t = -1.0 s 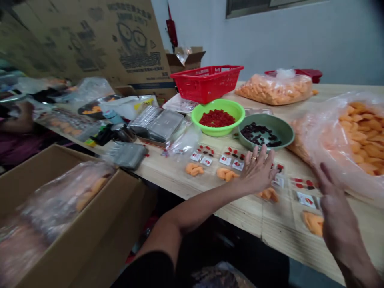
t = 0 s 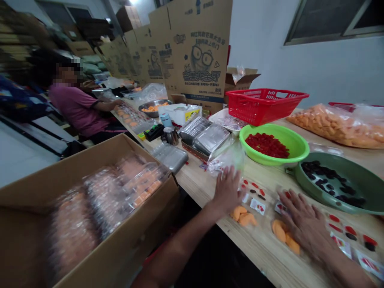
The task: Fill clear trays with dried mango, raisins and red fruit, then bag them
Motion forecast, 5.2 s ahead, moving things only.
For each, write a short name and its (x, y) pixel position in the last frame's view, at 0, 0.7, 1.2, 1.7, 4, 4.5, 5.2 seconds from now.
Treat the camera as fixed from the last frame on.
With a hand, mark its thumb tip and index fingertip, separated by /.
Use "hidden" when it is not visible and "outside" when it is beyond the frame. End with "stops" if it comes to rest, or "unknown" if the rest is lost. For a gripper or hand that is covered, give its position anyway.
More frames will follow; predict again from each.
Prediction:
clear plastic tray lid: hidden (208, 134) (222, 122) (267, 149) hidden hidden hidden
left hand: (244, 188)/(239, 171) (207, 128)/(207, 125) (219, 126)/(225, 125) (232, 164)/(237, 164) (224, 123)/(220, 122) unknown
right hand: (284, 211)/(279, 195) (246, 183)/(237, 172) (259, 183)/(251, 175) (279, 162)/(277, 153) unknown

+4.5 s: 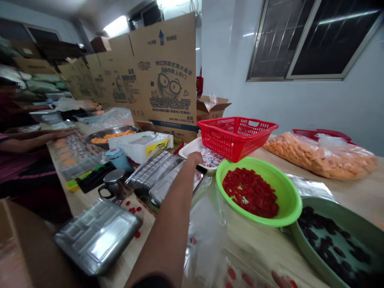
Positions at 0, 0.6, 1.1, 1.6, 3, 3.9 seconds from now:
clear plastic tray lid: hidden (181, 154) outside outside hidden hidden
clear plastic tray lid: hidden hidden hidden hidden (187, 186) (223, 227)

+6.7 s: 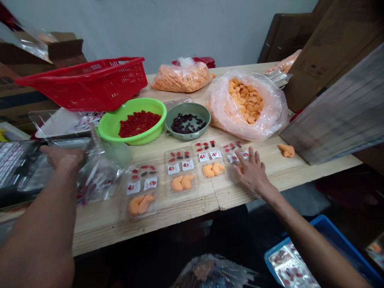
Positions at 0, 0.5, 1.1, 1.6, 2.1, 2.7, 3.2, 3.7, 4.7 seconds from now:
clear tray of dried mango and fruit: (210, 158) (210, 158) (210, 158) (206, 159) (216, 169) (198, 175) stops
clear plastic tray lid: (117, 142) (175, 126) (205, 159) (206, 159) (220, 167) hidden hidden hidden hidden
clear plastic tray lid: hidden hidden hidden hidden hidden (33, 177) (3, 161) (35, 164) hidden
right hand: (235, 164)/(237, 151) (225, 172)/(227, 156) (222, 175)/(220, 160) (203, 149)/(203, 143) (207, 160)/(208, 148) (179, 176)/(172, 167) (144, 169)/(138, 167) (106, 202)/(105, 182) (121, 179)/(125, 182)

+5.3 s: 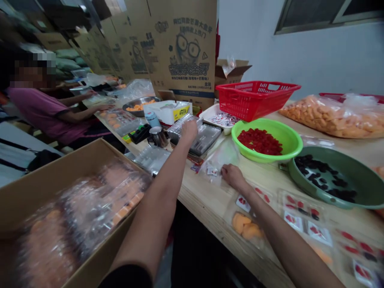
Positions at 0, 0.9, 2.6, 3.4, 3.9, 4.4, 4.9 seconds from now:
clear tray of dried mango and fruit: (251, 214) (253, 209) (251, 205) (287, 282) (267, 255) (247, 231) (241, 216)
clear plastic packaging bag: hidden (238, 197) (242, 201) (272, 254) (257, 234) (245, 219) (240, 212)
left hand: (197, 125)/(196, 122) (229, 197)/(227, 199) (223, 213)/(236, 208) (232, 210)/(252, 204) (229, 217)/(249, 208) (234, 247)/(248, 217) (240, 256)/(242, 223)
right hand: (224, 169)/(222, 172) (245, 210)/(234, 199) (261, 200)/(258, 196) (274, 244)/(263, 229) (269, 227)/(262, 211) (255, 214)/(254, 199) (239, 211)/(236, 210)

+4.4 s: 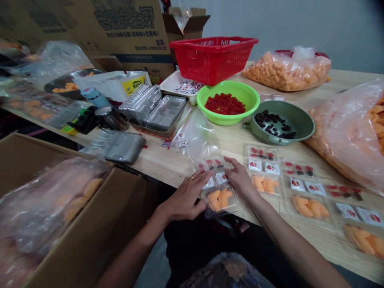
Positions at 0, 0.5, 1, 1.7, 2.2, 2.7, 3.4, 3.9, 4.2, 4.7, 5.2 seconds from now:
clear tray of dried mango and fruit: (216, 185) (211, 175) (223, 174) (172, 158) stops
clear tray of dried mango and fruit: (263, 170) (263, 170) (263, 170) (263, 170) (243, 180) (246, 180) (248, 188) stops
clear plastic packaging bag: (213, 176) (210, 172) (222, 176) (175, 161) (175, 165) stops
clear plastic packaging bag: hidden hidden hidden (195, 130) (193, 130) (194, 129) (209, 134) (211, 133) (213, 133) (214, 134) (221, 136)
left hand: (208, 201)/(216, 174) (214, 205)/(212, 180) (214, 200)/(222, 186) (177, 183)/(186, 175) (195, 150)/(196, 152) (197, 143)/(198, 143) (221, 149)/(221, 152) (215, 147)/(217, 147) (208, 143)/(215, 143) (207, 144)/(213, 143) (212, 150)/(221, 146)
right hand: (223, 170)/(223, 160) (211, 172)/(208, 172) (222, 215)/(212, 218) (261, 163)/(261, 152) (241, 176)/(240, 163) (238, 161)/(235, 153) (229, 150)/(227, 147) (232, 148)/(227, 147) (236, 146)/(232, 142) (239, 147)/(232, 140) (248, 147)/(242, 141)

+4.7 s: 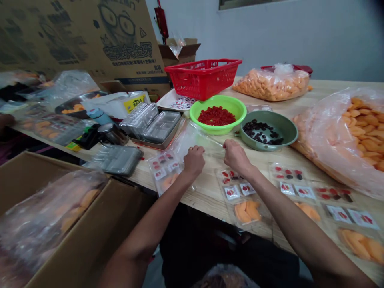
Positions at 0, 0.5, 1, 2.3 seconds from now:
clear tray of dried mango and fruit: (240, 195) (240, 195) (238, 197) (252, 209)
clear plastic packaging bag: (205, 144) (211, 146) (216, 172) (245, 200)
left hand: (199, 154)/(205, 152) (203, 159)/(212, 155) (218, 185)/(225, 179) (217, 181)/(233, 173)
right hand: (229, 155)/(223, 149) (237, 155)/(232, 150) (248, 175)/(245, 175) (245, 183)/(237, 166)

